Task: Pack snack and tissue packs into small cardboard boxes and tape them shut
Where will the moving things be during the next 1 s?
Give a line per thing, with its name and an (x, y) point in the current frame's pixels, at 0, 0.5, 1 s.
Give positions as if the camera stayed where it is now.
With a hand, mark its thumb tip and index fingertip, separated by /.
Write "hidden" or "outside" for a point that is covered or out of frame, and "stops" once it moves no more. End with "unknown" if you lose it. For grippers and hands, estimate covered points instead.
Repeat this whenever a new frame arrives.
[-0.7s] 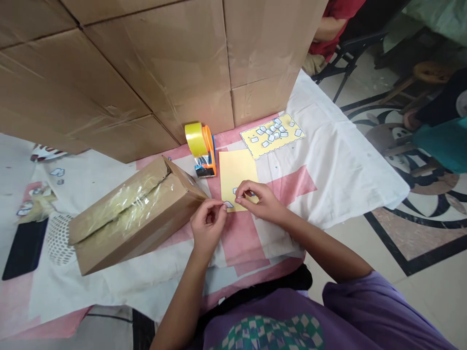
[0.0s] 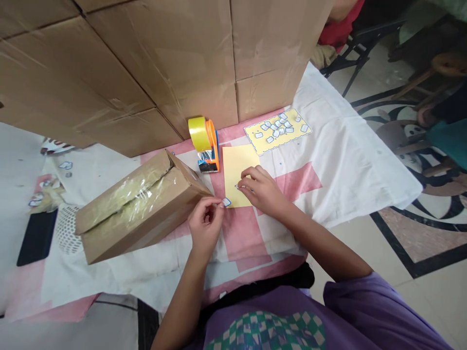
small blue-edged label sticker: (226, 202) (230, 202) (194, 179)
left hand: (222, 205)/(222, 204) (224, 210)/(224, 202) (146, 214)/(130, 188)
right hand: (241, 186)/(237, 188) (235, 204)/(234, 206) (195, 179)/(206, 182)

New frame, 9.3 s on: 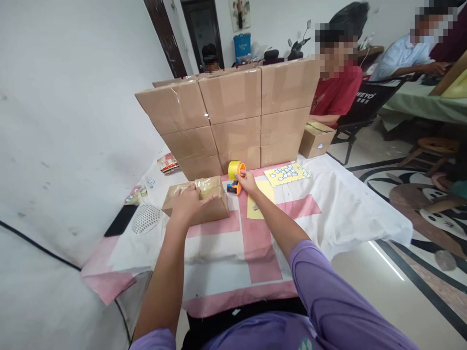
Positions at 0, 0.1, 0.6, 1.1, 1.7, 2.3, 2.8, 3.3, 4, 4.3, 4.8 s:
tape dispenser with yellow roll: (235, 176) (242, 175) (253, 204) (258, 217) (252, 228) (253, 225) (259, 202) (286, 218) (217, 190) stops
strip of clear tape: hidden hidden hidden hidden hidden hidden (251, 241) (200, 261) (199, 227) (203, 232) (194, 177)
left hand: (212, 193)/(201, 195) (215, 192)/(203, 198) (259, 214)/(251, 188) (248, 227)/(250, 233) (251, 232)/(251, 235) (252, 234)/(253, 235) (254, 245)/(254, 253) (197, 250)/(202, 250) (196, 226)/(196, 215) (199, 229)/(196, 217) (200, 204)/(188, 185)
right hand: (235, 172)/(240, 175) (241, 171)/(246, 177) (258, 194)/(261, 191) (267, 214)/(265, 194) (251, 211)/(251, 219) (260, 207)/(254, 216) (272, 182)/(265, 193) (311, 183)/(285, 193) (223, 183)/(226, 175) (190, 221)/(193, 219) (194, 172)/(202, 179)

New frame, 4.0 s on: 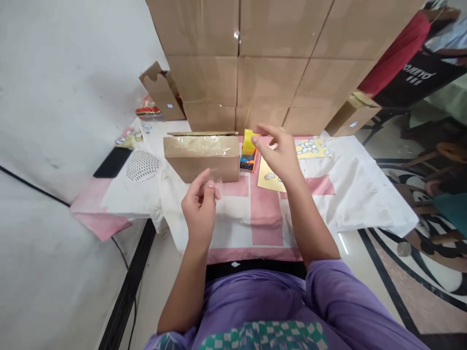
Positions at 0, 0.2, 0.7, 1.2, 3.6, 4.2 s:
small blue-edged label sticker: (268, 177) (268, 177) (268, 177) (268, 177) (267, 168) (262, 163)
strip of clear tape: (215, 185) (222, 190) (219, 119) hidden hidden hidden
left hand: (212, 182)/(211, 172) (216, 187)/(210, 173) (213, 161)/(200, 134) (215, 167)/(211, 150) (264, 169)/(263, 173) (258, 170)/(260, 168)
right hand: (251, 138)/(253, 130) (212, 174)/(214, 174) (223, 110)/(229, 126) unknown

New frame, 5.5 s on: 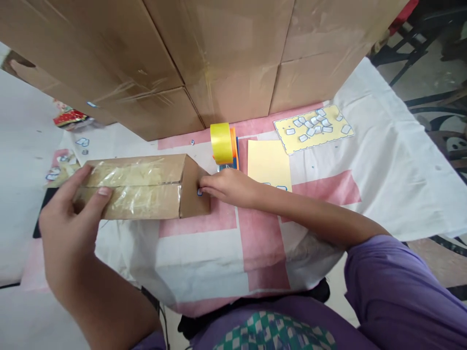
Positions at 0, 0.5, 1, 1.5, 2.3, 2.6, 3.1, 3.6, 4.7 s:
small cardboard box: hidden (142, 184) (146, 182) (127, 217) outside (398, 53) stops
small cardboard box: (66, 86) (66, 86) (66, 86) (66, 86) (66, 86) (66, 86) (57, 79) outside (154, 166)
right hand: (201, 189)/(202, 194) (197, 193)/(201, 198) (199, 191)/(205, 197) (174, 261)/(144, 191) outside (420, 58)/outside (366, 243)/(364, 247) unknown

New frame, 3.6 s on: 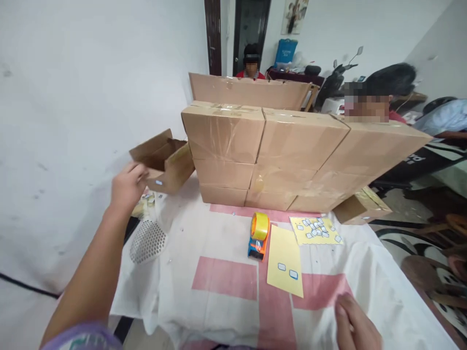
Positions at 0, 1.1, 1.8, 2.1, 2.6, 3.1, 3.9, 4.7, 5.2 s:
small cardboard box: (165, 162) (216, 229) (210, 247) (212, 246) (210, 243) (208, 254) (213, 251) (222, 243) (220, 242)
red and clear snack bag: (166, 174) (166, 174) (171, 167) (119, 191) (207, 234) (198, 231) (209, 244) hidden hidden
left hand: (146, 174)/(147, 177) (192, 241)/(188, 238) (160, 173)/(158, 169) (94, 174)/(92, 168) (189, 223)/(201, 220) (182, 218)/(184, 215) (210, 248)/(211, 246) (205, 246)/(212, 233) (219, 261)/(217, 236)

